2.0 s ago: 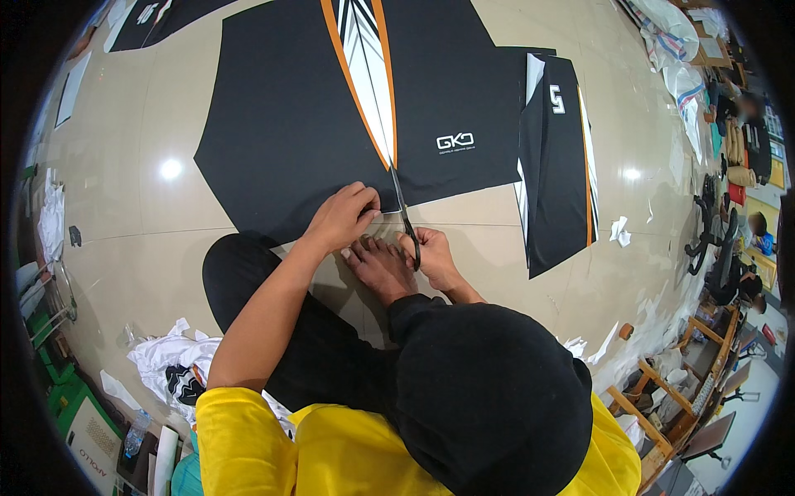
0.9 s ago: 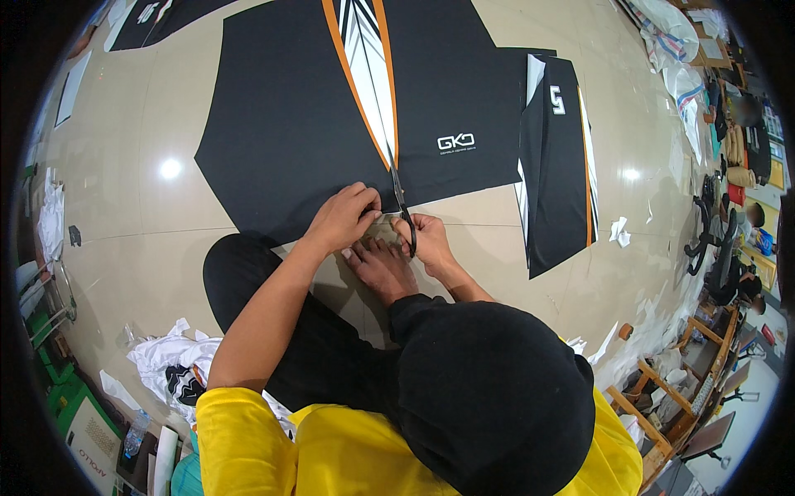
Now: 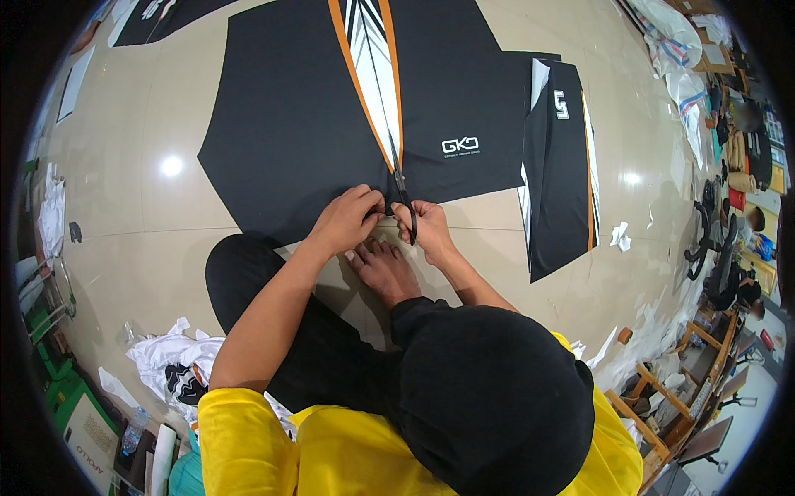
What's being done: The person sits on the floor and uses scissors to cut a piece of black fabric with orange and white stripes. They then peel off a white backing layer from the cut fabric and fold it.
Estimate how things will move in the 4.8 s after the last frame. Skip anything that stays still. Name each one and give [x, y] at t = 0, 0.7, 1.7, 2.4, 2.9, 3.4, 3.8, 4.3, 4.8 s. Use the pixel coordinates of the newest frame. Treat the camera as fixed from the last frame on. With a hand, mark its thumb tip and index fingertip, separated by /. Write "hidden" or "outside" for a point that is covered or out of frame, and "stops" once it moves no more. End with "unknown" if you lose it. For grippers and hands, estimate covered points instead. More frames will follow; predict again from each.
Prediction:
black-handled scissors: [402, 190] [399, 178] [397, 163] [396, 153] [395, 150] [394, 141] [393, 140] [391, 129] [391, 127]
right hand: [395, 204]/[406, 219] [391, 192]/[402, 207] [388, 176]/[396, 191] [387, 165]/[396, 182] [385, 165]/[394, 180] [384, 153]/[391, 169] [383, 152]/[390, 168] [382, 140]/[388, 154] [381, 139]/[388, 153]

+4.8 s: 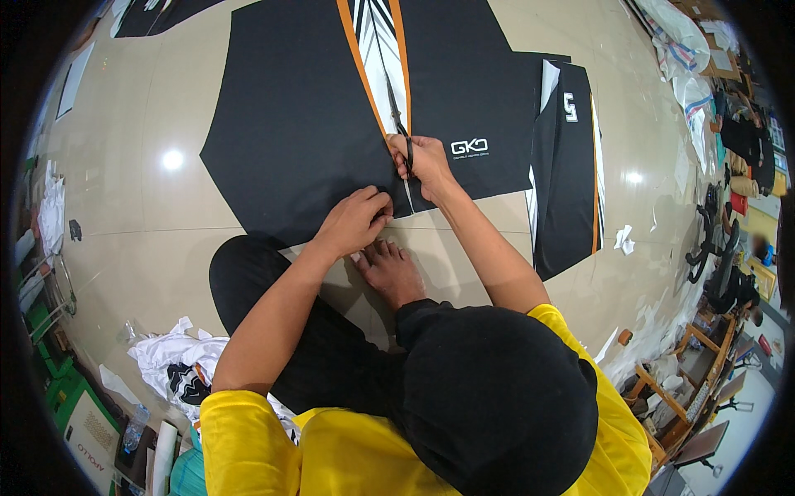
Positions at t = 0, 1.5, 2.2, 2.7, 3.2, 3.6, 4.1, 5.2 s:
black-handled scissors: [400, 126] [397, 116] [395, 104] [395, 103] [393, 93] [392, 90] [388, 80] [386, 65]
right hand: [390, 138]/[395, 152] [388, 131]/[394, 143] [384, 118]/[390, 130] [384, 115]/[391, 127] [383, 107]/[388, 118] [382, 105]/[387, 117] [379, 95]/[385, 106] [377, 79]/[382, 89]

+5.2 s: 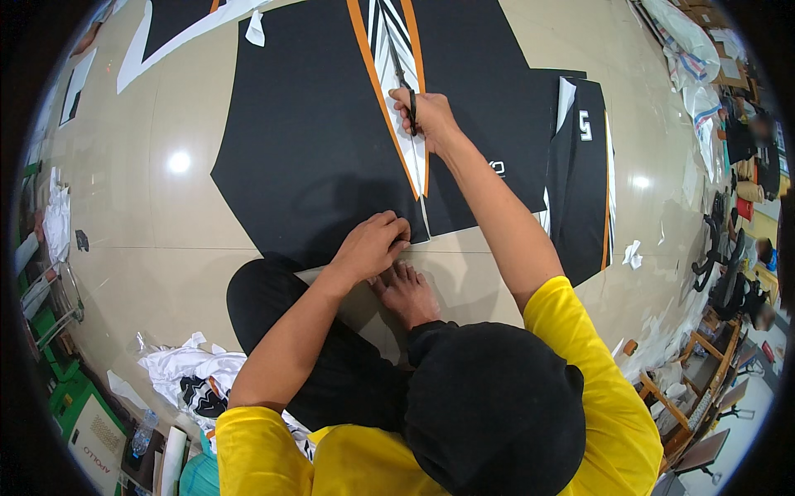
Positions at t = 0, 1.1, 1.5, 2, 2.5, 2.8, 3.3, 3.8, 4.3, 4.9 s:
black-handled scissors: [404, 83] [400, 66] [400, 60] [399, 58] [396, 46] [396, 48] [395, 36] [395, 32] [394, 27] [394, 22]
right hand: [394, 98]/[399, 108] [390, 78]/[395, 87] [387, 70]/[394, 80] [385, 67]/[392, 75] [385, 57]/[389, 65] [385, 57]/[388, 65] [383, 46]/[387, 56] [382, 43]/[387, 51] [381, 39]/[387, 47] [381, 34]/[386, 42]

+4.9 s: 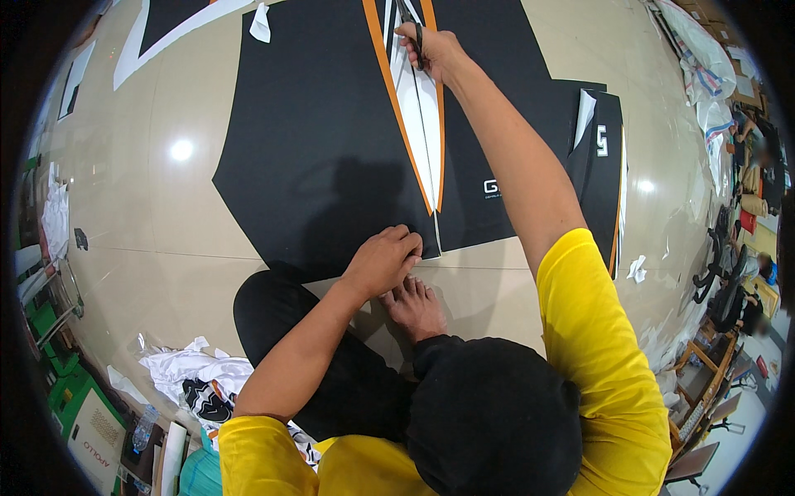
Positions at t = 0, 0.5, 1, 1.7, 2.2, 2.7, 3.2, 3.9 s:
black-handled scissors: [410, 20] [410, 21] [410, 20] [503, 266] [501, 301] [494, 292] [496, 285] [496, 285]
plain black fabric panel with orange and white stripes: [319, 146] [319, 147] [318, 147] [304, 105] [341, 152] [332, 139] [304, 145] [320, 161]
black fabric panel with number 5: [598, 192] [598, 192] [598, 192] [598, 192] [598, 192] [598, 192] [582, 201] [587, 191]
left hand: [413, 259]/[412, 253] [414, 260]/[412, 253] [414, 259]/[412, 253] [298, 180]/[306, 177] [405, 243]/[403, 231] [345, 227]/[322, 175] [321, 226]/[298, 189] [379, 243]/[376, 217]
right hand: [396, 33]/[402, 42] [396, 32]/[401, 40] [396, 33]/[400, 40] [499, 292]/[510, 301] [494, 328]/[509, 333] [495, 326]/[504, 324] [565, 282]/[573, 288] [577, 263]/[581, 267]

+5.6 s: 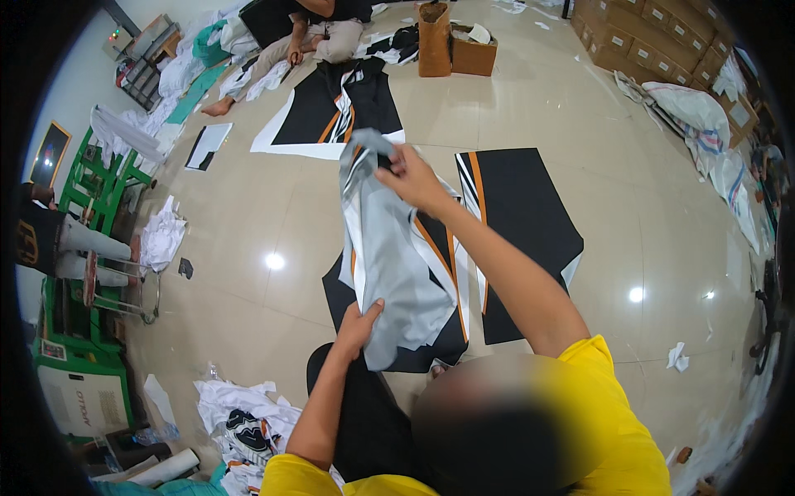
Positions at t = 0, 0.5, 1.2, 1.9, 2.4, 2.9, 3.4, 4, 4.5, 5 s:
plain black fabric panel with orange and white stripes: [432, 254] [432, 254] [432, 254] [425, 232] [389, 255] [364, 263] [361, 270] stops
black fabric panel with GKO logo: [522, 229] [522, 229] [522, 229] [522, 229] [522, 229] [524, 251] [528, 257] stops
black fabric panel with number 5: [391, 260] [391, 271] [388, 278] [403, 287] [342, 285] [323, 291] [325, 284] [317, 288] [317, 289] [304, 296]
left hand: [383, 301]/[385, 302] [379, 309]/[372, 312] [375, 320]/[353, 308] [377, 323]/[351, 304] [304, 320]/[290, 314] [310, 340]/[296, 331] [305, 348]/[301, 347] [331, 361]/[325, 356] [269, 333]/[281, 332] [251, 326]/[263, 326]
right hand: [383, 176]/[397, 150] [441, 313]/[451, 301] [437, 319]/[455, 301] [505, 305]/[530, 286] [513, 311]/[539, 295] [548, 319]/[574, 310] [552, 335]/[573, 327] [586, 321]/[597, 312] [582, 317]/[592, 312] [579, 316]/[590, 309]

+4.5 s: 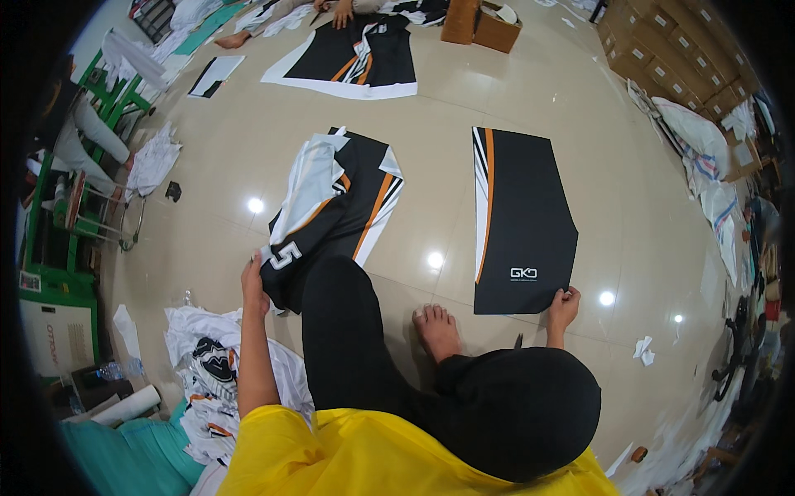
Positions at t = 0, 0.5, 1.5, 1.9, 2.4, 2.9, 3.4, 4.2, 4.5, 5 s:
black fabric panel with GKO logo: [523, 221] [520, 216] [549, 270] [549, 270] [549, 270] [549, 270] [549, 270] [549, 270] [549, 270] hidden
black fabric panel with number 5: [304, 217] [290, 222] [341, 208] [339, 217] [375, 212] [421, 208] [446, 199] [609, 148] [548, 184] [519, 233]
left hand: [249, 255]/[261, 257] [235, 242]/[246, 245] [388, 236]/[394, 236] [386, 235]/[388, 241] [272, 245]/[280, 244] [369, 228]/[331, 162] [458, 96]/[453, 91] [520, 171]/[539, 157] [486, 258]/[497, 251] [465, 305]/[474, 301]
right hand: [558, 288]/[567, 286] [555, 287]/[566, 283] [373, 221]/[373, 243] [398, 213]/[390, 227] [474, 160]/[460, 159] [414, 163]/[410, 162] [525, 238]/[524, 217] [662, 203]/[663, 175] [592, 258]/[592, 237] [559, 288]/[563, 284]

